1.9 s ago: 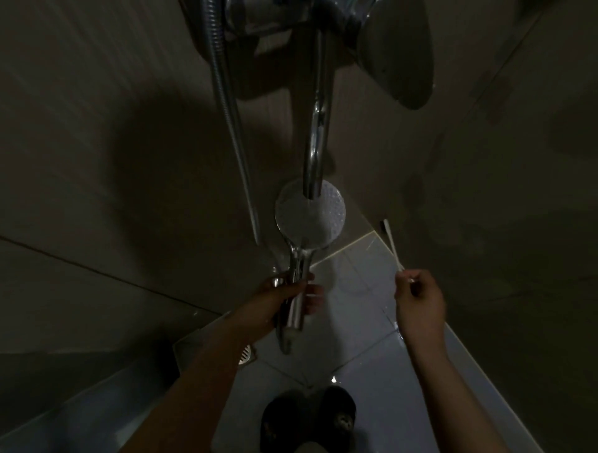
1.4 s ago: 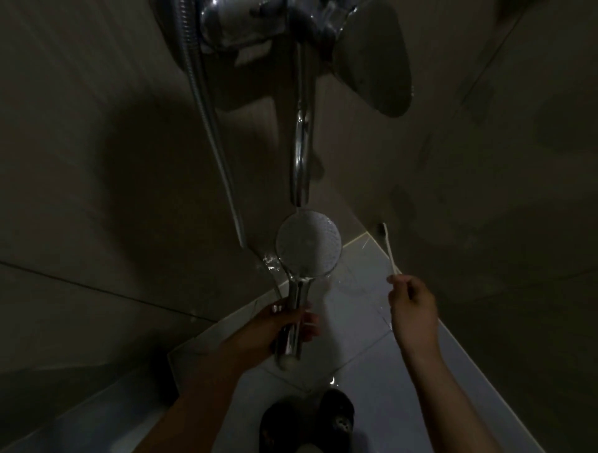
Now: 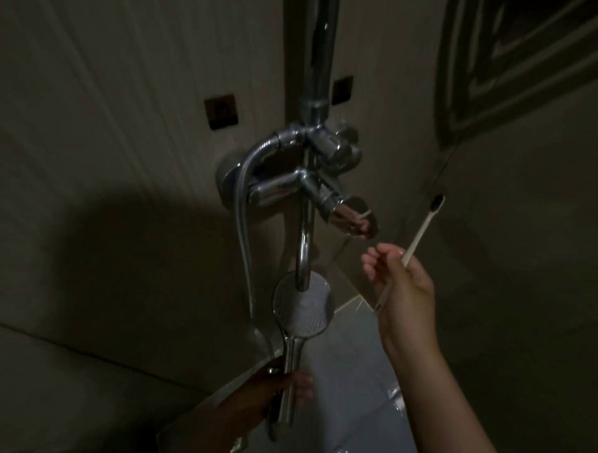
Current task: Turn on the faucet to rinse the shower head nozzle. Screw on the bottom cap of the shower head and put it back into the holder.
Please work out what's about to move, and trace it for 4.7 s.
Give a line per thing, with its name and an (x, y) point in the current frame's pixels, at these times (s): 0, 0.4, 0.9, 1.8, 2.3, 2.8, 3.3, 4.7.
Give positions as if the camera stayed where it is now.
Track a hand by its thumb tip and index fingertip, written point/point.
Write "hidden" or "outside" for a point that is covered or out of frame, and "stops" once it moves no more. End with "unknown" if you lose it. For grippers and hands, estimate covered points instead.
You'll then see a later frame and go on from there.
chrome handheld shower head: (300, 320) (301, 308) (296, 299) (301, 298) (298, 318) (411, 358) outside hidden
white toothbrush with black bristles: (410, 252) (414, 231) (413, 245) (400, 231) (419, 272) (559, 407) outside hidden
flexible metal shower hose: (252, 318) (252, 312) (249, 313) (250, 315) (245, 325) (252, 368) outside hidden
left hand: (301, 387)/(302, 368) (308, 361)/(308, 350) (298, 342)/(306, 335) (304, 336)/(310, 331) (304, 367)/(307, 375) (388, 436)/(392, 415) outside unknown
right hand: (391, 249)/(378, 246) (395, 230)/(378, 222) (387, 246)/(373, 235) (370, 238)/(366, 229) (384, 276)/(382, 271) (516, 408)/(495, 390) outside unknown

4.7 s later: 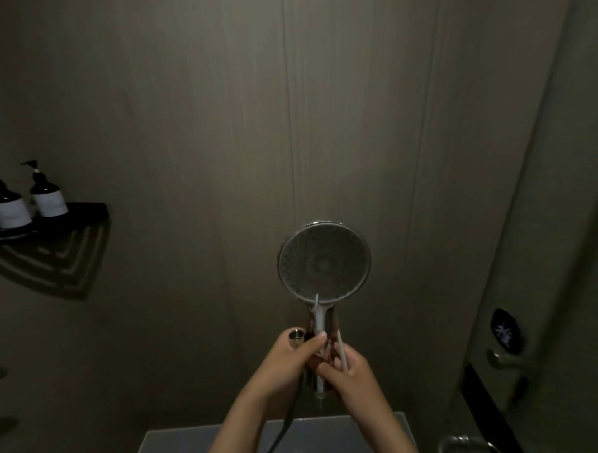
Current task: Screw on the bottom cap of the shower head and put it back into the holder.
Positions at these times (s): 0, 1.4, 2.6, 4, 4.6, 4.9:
chrome handheld shower head: (323, 281) (339, 286) (356, 276) (398, 304) (400, 303) (403, 305)
white toothbrush with black bristles: (343, 355) (345, 379) (358, 369) (382, 385) stops
flexible metal shower hose: (280, 434) outside outside outside outside outside
left hand: (325, 336)/(334, 342) (325, 420)/(340, 405) (331, 419)/(326, 418) (339, 439)/(342, 435) (335, 436)/(350, 439) (345, 447)/(333, 434)
right hand: (308, 367)/(308, 347) (305, 386)/(311, 374) (315, 375)/(333, 374) (341, 379)/(354, 381) stops

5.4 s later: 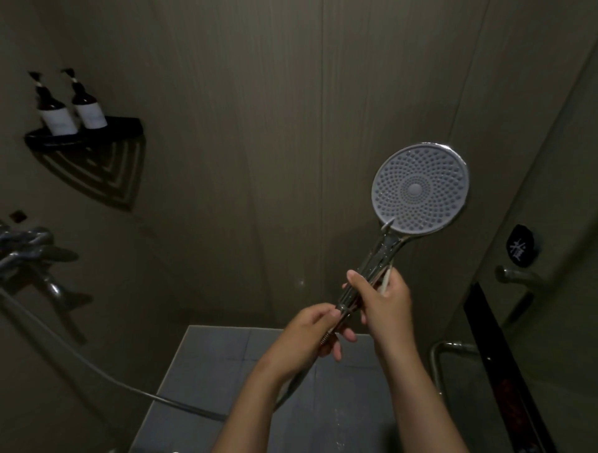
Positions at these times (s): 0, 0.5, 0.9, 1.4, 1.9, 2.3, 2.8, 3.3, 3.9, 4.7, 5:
chrome handheld shower head: (409, 210) (413, 212) (406, 214) (409, 214) (399, 206) (408, 205) (410, 205) (374, 192) (373, 193) (362, 188) (360, 180)
white toothbrush with black bristles: (387, 277) (383, 280) (383, 281) (380, 281) (381, 276) (380, 275) (386, 276) (366, 269) (364, 271) (364, 266) (356, 266)
flexible metal shower hose: (154, 397) (153, 398) (151, 403) (153, 400) (149, 400) (149, 404) (154, 394) (147, 413) (152, 390) (146, 404) (148, 391)
left hand: (340, 308)/(355, 320) (344, 322)/(332, 315) (336, 309)/(354, 324) (340, 320)/(331, 321) (336, 309)/(348, 325) (337, 314)/(337, 319) (348, 317)/(339, 316) (343, 313)/(345, 328) (339, 314)/(352, 331) (343, 315)/(342, 327) (338, 315)/(344, 334)
right hand: (350, 272)/(360, 271) (347, 272)/(356, 275) (347, 275)/(356, 275) (344, 274)/(354, 275) (344, 273)/(354, 274) (343, 269)/(353, 271) (349, 268)/(358, 272) (330, 270)/(339, 273) (331, 269)/(334, 276) (328, 267)/(339, 275) (322, 264)/(327, 269)

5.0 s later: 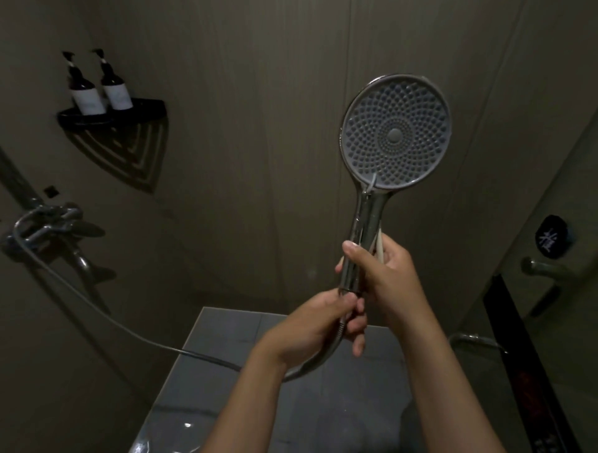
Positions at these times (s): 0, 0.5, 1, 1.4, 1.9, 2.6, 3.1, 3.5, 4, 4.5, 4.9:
chrome handheld shower head: (389, 159) (380, 165) (360, 161) (259, 153) (143, 155) (99, 139) (98, 149) (98, 143) (76, 136) (72, 141) (87, 139)
white toothbrush with black bristles: (379, 247) (380, 243) (355, 231) (276, 220) (172, 212) (118, 187) (120, 185) (121, 178) (103, 173) (105, 173) (114, 173)
flexible metal shower hose: (178, 351) (161, 384) (169, 326) (138, 331) (84, 310) (47, 261) (68, 278) (71, 249) (62, 253) (99, 245) (102, 237)
left hand: (359, 293)/(365, 312) (362, 290)/(364, 304) (337, 275)/(335, 287) (274, 256)/(281, 255) (168, 233)/(176, 240) (120, 212)/(122, 220) (128, 216)/(131, 219) (125, 205)/(130, 206) (110, 197)/(109, 198) (47, 204)/(68, 204) (53, 203)/(59, 203)
right hand: (345, 243)/(349, 248) (343, 245)/(353, 253) (319, 231)/(332, 239) (247, 228)/(254, 229) (146, 216)/(154, 220) (100, 188)/(104, 192) (104, 191)/(106, 192) (105, 185)/(108, 187) (86, 179)/(89, 181) (89, 182)/(92, 181) (97, 181)/(102, 182)

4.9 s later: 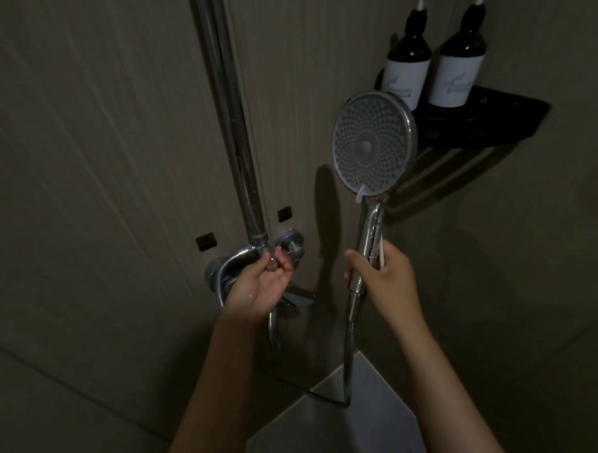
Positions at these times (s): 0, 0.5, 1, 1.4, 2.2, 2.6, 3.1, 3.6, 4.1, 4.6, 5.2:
chrome handheld shower head: (372, 170) (359, 176) (361, 179) (366, 176) (367, 177) (356, 182) (352, 195) (363, 199) (366, 200) stops
white toothbrush with black bristles: (381, 251) (372, 256) (375, 260) (379, 259) (383, 260) (374, 261) (373, 265) (384, 267) stops
flexible metal shower hose: (304, 390) (287, 440) (297, 422) (292, 418) (295, 432) (291, 422) (287, 445) (293, 426) (283, 435) (283, 435) (283, 429)
left hand: (274, 252)/(282, 247) (279, 249)/(288, 255) (270, 261)/(287, 245) (268, 261)/(282, 248) (269, 254)/(282, 257) (255, 277)/(270, 283) (287, 292)/(290, 296) (289, 294)/(294, 294) (288, 291)/(293, 294) (286, 290)/(290, 293) (284, 290)/(288, 299)
right hand: (347, 252)/(354, 260) (339, 258)/(349, 268) (341, 260)/(351, 270) (343, 259)/(354, 270) (347, 260)/(357, 270) (340, 264)/(349, 274) (340, 273)/(350, 281) (349, 277)/(364, 290) (352, 277)/(366, 289) (353, 278)/(364, 287) (353, 281)/(366, 292)

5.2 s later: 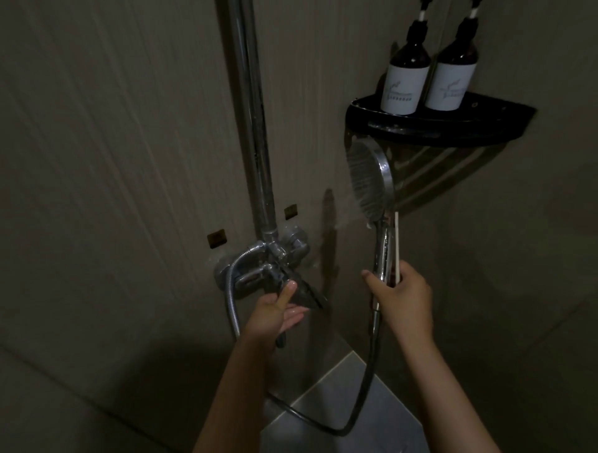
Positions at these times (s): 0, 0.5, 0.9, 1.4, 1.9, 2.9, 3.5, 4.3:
chrome handheld shower head: (376, 200) (382, 201) (384, 205) (416, 226) (518, 282) hidden hidden hidden
white toothbrush with black bristles: (397, 257) (400, 259) (403, 263) (423, 292) (512, 374) hidden hidden hidden
flexible metal shower hose: (304, 417) (303, 427) (303, 427) outside outside outside hidden hidden
left hand: (294, 285)/(296, 295) (295, 285)/(301, 294) (329, 303)/(333, 308) (384, 356)/(395, 337) (449, 436)/(466, 421) unknown
right hand: (364, 273)/(377, 282) (367, 273)/(380, 284) (368, 277)/(380, 288) (382, 305)/(395, 316) (448, 368)/(464, 387) unknown

